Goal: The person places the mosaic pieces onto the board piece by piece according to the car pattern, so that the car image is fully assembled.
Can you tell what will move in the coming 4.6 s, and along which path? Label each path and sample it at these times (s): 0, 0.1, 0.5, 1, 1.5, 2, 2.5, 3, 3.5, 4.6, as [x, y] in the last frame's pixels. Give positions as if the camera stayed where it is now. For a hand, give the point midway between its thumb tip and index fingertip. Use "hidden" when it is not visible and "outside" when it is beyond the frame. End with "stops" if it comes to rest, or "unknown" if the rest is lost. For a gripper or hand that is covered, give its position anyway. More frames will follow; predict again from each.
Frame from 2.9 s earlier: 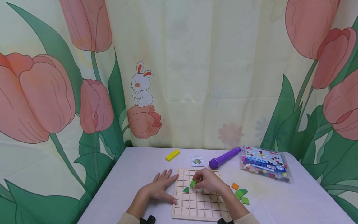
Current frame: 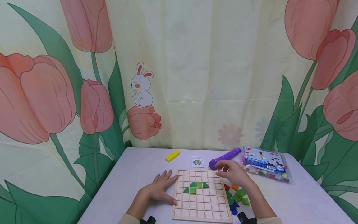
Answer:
orange square tile: [235, 187] [235, 187] [235, 187] [235, 187] [235, 187] [235, 187] [234, 186] [233, 185] [231, 183] [213, 173]
right hand: [217, 172] [219, 171] [224, 172] [230, 175] [232, 178] [236, 185] [237, 188] [236, 186] [232, 183] [216, 175]

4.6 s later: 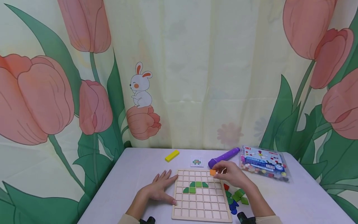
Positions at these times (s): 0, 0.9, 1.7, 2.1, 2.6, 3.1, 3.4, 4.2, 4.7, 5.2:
orange square tile: [213, 172] [200, 185] [199, 190] stops
right hand: [215, 174] [202, 188] [201, 193] [201, 193] [201, 193] [202, 190] [207, 181] [223, 179] [227, 185] [228, 188]

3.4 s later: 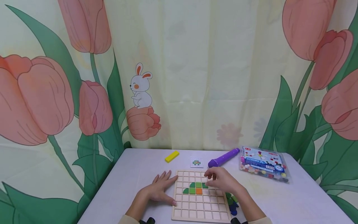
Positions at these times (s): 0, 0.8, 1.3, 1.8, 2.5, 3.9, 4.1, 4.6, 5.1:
red quarter-circle tile: [226, 188] [226, 188] [226, 188] [225, 187] [226, 185] [210, 177] [207, 181] [206, 188] [206, 192]
right hand: [207, 182] [223, 180] [227, 186] [227, 188] [228, 188] [211, 178] [208, 182] [206, 187] [205, 190]

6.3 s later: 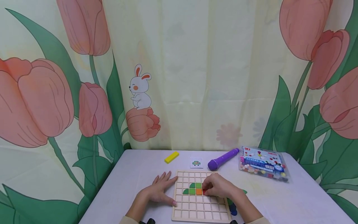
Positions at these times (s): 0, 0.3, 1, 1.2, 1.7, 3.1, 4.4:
dark green quarter-circle tile: [229, 196] [229, 196] [229, 196] [229, 196] [229, 196] [227, 193] [218, 177]
right hand: [205, 194] [207, 187] [221, 178] [223, 179] [229, 188] [230, 195] [221, 177]

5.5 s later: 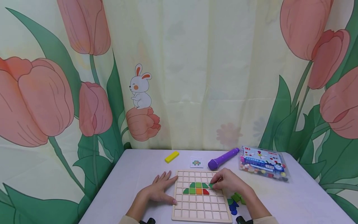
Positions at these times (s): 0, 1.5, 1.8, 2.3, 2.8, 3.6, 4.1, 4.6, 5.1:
right hand: [214, 187] [214, 194] [214, 194] [217, 184] [226, 178] [238, 182] [244, 190] [245, 193] [244, 190]

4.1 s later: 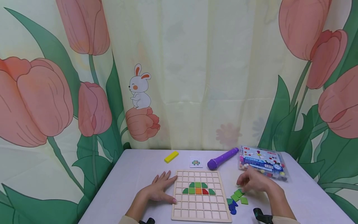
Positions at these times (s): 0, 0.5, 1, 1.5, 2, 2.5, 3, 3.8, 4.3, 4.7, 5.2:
dark green quarter-circle tile: [242, 191] [241, 191] [240, 188] [225, 174] [212, 175] [205, 176] [199, 181] [186, 195] [186, 197] stops
right hand: [243, 190] [244, 193] [244, 190] [226, 175] [214, 173] [206, 177] [199, 180] [186, 194] [185, 197] stops

